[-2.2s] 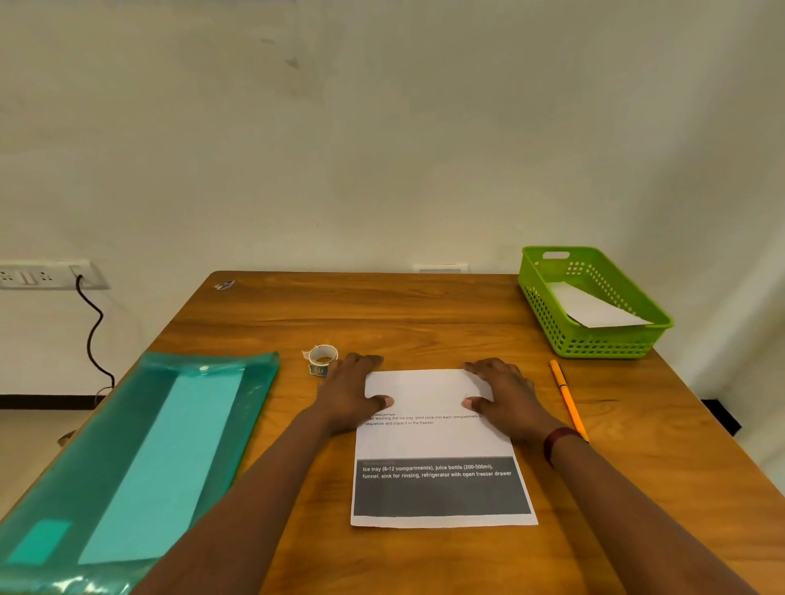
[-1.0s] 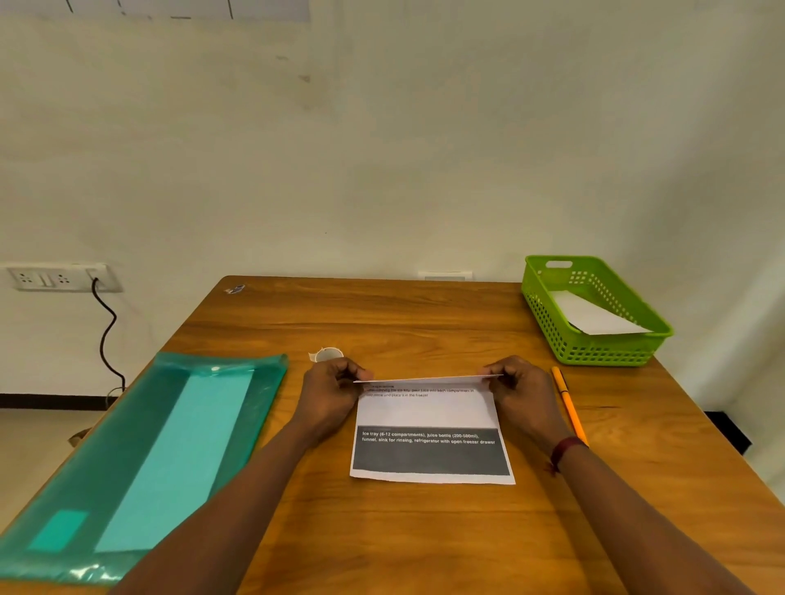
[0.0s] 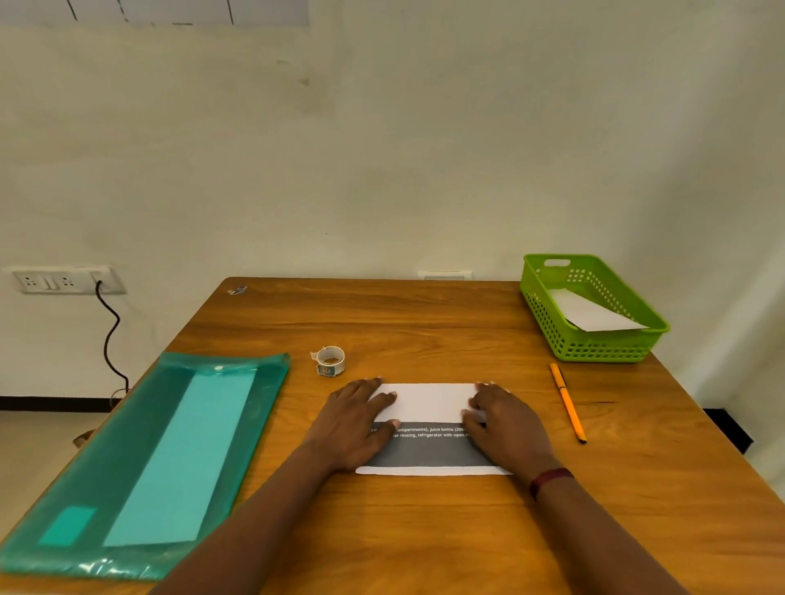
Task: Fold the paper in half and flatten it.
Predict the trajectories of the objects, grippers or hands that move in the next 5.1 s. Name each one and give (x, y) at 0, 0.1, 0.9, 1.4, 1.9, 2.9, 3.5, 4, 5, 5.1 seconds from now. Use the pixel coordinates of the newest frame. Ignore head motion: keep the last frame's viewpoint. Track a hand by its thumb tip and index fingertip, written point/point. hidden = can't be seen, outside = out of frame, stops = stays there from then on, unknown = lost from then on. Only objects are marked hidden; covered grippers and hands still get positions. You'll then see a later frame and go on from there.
left hand: (396, 417)/(394, 389) (399, 414)/(393, 390) (397, 413)/(384, 376) (394, 417)/(382, 380) (392, 435)/(384, 382) (353, 421)/(370, 407) (393, 442)/(384, 417) (410, 434)/(408, 393) (403, 431)/(385, 389) (402, 431)/(383, 390)
right hand: (465, 411)/(468, 400) (456, 409)/(456, 391) (448, 413)/(458, 378) (464, 418)/(469, 381) (450, 426)/(463, 389) (485, 412)/(479, 403) (460, 447)/(472, 422) (421, 435)/(426, 397) (427, 447)/(453, 397) (427, 446)/(454, 398)

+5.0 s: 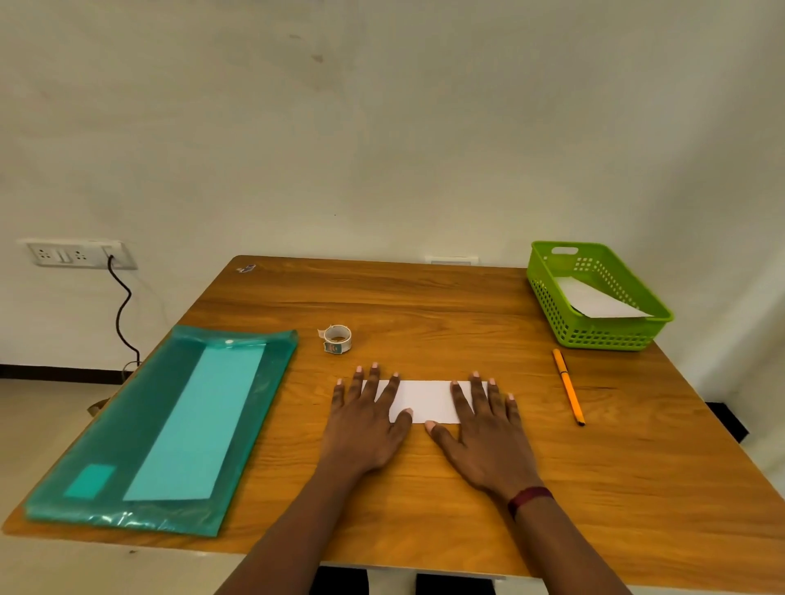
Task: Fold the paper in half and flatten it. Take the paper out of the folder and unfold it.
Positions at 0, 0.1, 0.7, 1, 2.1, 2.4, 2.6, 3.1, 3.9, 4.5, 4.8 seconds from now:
printed white paper sheet: (429, 401) (431, 402) (450, 400) stops
white envelope: (199, 417) (199, 417) (199, 417) (199, 417) (199, 417) (199, 417) (200, 415) (201, 409) (124, 320) (74, 307) (166, 332)
green translucent plastic folder: (177, 421) (177, 421) (177, 421) (177, 421) (190, 429) (192, 430) (195, 432) (190, 430) (186, 428) (182, 435) (179, 428)
left hand: (409, 407)/(393, 366) (408, 406)/(391, 368) (368, 383)/(358, 346) (302, 366)/(289, 334) (148, 383)/(138, 400) (154, 379)/(135, 385) (153, 378)/(134, 382) (155, 376)/(130, 381) (155, 375)/(129, 382) (150, 373)/(100, 357) (164, 374)/(106, 344)
right hand: (432, 421)/(458, 377) (432, 421)/(460, 377) (426, 407)/(455, 355) (339, 396)/(358, 345) (246, 344)/(245, 334) (245, 330)/(243, 334) (235, 337)/(234, 335) (233, 337)/(230, 336) (153, 277)/(159, 279) (186, 248)/(176, 241) (270, 292)/(272, 290)

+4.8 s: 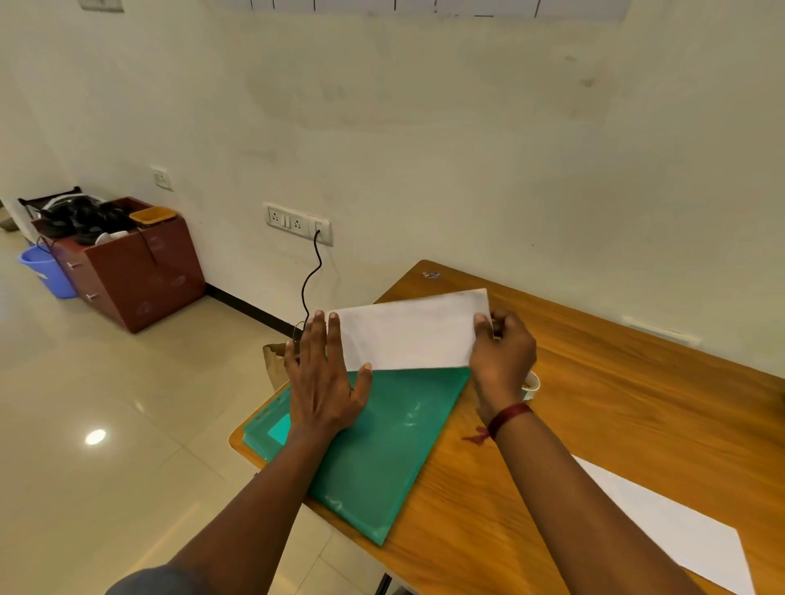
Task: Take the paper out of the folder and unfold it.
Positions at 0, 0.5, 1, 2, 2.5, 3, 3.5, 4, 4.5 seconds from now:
white envelope: (405, 334) (451, 391) (505, 437) (575, 447) (573, 451) (584, 442) (581, 453) (569, 447) (568, 447)
left hand: (366, 361)/(331, 317) (411, 376)/(395, 318) (543, 494)/(556, 410) (545, 470)/(565, 449) (568, 464)/(584, 443) (586, 492)/(597, 425) (571, 470)/(579, 420) (560, 468)/(577, 417) (561, 472)/(582, 421)
right hand: (484, 317)/(485, 315) (518, 386)/(526, 377) (587, 441)/(590, 433) (632, 486)/(656, 465) (654, 513)/(645, 489) (646, 496)/(650, 507) (634, 519)/(645, 528) (632, 517)/(607, 492) (617, 503)/(617, 499)

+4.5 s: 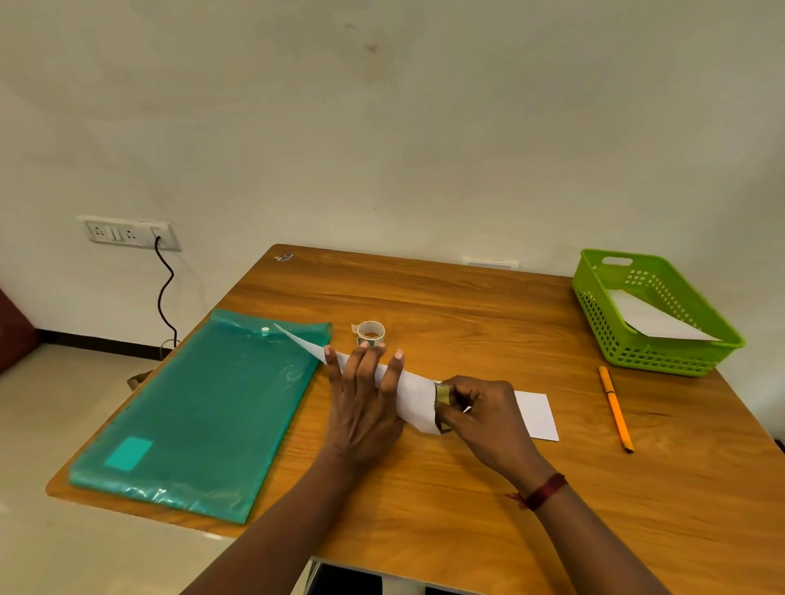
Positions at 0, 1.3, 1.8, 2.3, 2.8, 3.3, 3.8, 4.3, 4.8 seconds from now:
printed white paper sheet: (532, 415) (532, 415) (471, 408) (489, 399) (531, 377) (528, 381) (520, 394) (511, 397) (516, 380)
white envelope: (368, 373) (416, 389) (392, 379) (377, 376) (368, 372) (374, 375) (379, 377) stops
left hand: (400, 398)/(396, 349) (424, 419)/(411, 344) (401, 402)/(396, 342) (377, 392)/(383, 337) (371, 400)/(371, 337) (380, 405)/(373, 338) (384, 409)/(381, 338) (393, 416)/(388, 343) (392, 414)/(382, 344)
right hand: (434, 406)/(430, 403) (510, 383)/(508, 367) (492, 407)/(499, 391) (488, 411)/(508, 373) (570, 386)/(565, 372) (574, 383)/(562, 374) (555, 384)/(543, 372) (530, 371)/(516, 366) (556, 371)/(560, 354)

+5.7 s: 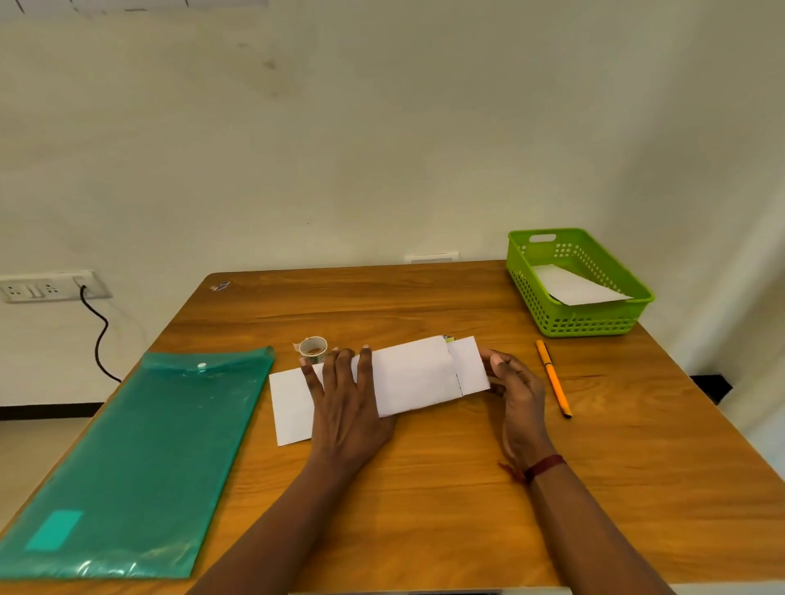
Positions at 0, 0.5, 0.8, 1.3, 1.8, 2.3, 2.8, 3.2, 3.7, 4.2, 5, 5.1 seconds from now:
white envelope: (368, 389) (378, 387) (377, 385) (370, 337) (401, 349) (410, 358) (410, 361) (409, 364) (398, 344) (404, 328) (408, 397) (410, 397)
left hand: (397, 417)/(366, 353) (405, 417)/(376, 352) (408, 416)/(377, 352) (424, 348)/(349, 294) (405, 277)/(393, 276) (398, 265)/(403, 259) (388, 257)/(399, 271) (379, 263)/(390, 276) (356, 274)/(353, 268) (337, 328)/(341, 307) (340, 387)/(333, 380) (338, 386)/(332, 380)
right hand: (492, 358)/(480, 351) (474, 357)/(461, 347) (454, 367)/(448, 354) (434, 302)/(469, 253) (442, 272)/(446, 236) (435, 257)/(433, 245) (453, 252)/(452, 216) (457, 266)/(462, 220) (431, 338)/(428, 320) (462, 335)/(455, 321) (426, 427)/(422, 414) (423, 428)/(421, 412)

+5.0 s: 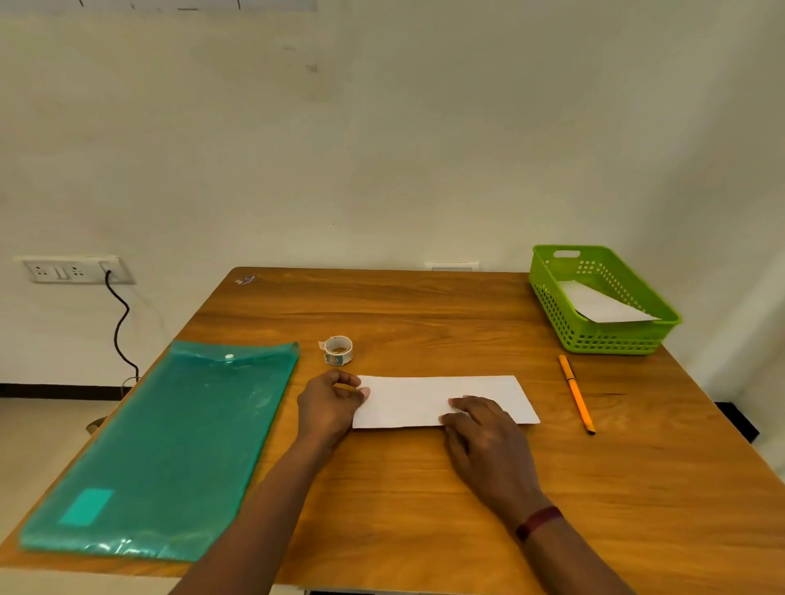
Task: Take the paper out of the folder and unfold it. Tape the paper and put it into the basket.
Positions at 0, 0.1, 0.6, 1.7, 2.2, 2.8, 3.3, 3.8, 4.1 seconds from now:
small tape roll: (339, 350) (339, 350) (339, 350) (339, 350) (339, 350) (339, 350) (351, 348) (387, 357) (400, 363)
left hand: (366, 386)/(359, 379) (364, 385)/(358, 378) (399, 404)/(392, 382) (412, 414)/(399, 373) (406, 412)/(393, 379) (329, 355)/(334, 328) (342, 358)/(343, 340) (380, 388)/(378, 362) (394, 375)/(391, 367)
right hand: (450, 432)/(446, 419) (447, 433)/(444, 417) (441, 433)/(438, 417) (451, 409)/(462, 371) (457, 406)/(467, 379) (465, 409)/(473, 396) (465, 408)/(472, 399) (458, 412)/(459, 392) (420, 406)/(422, 389)

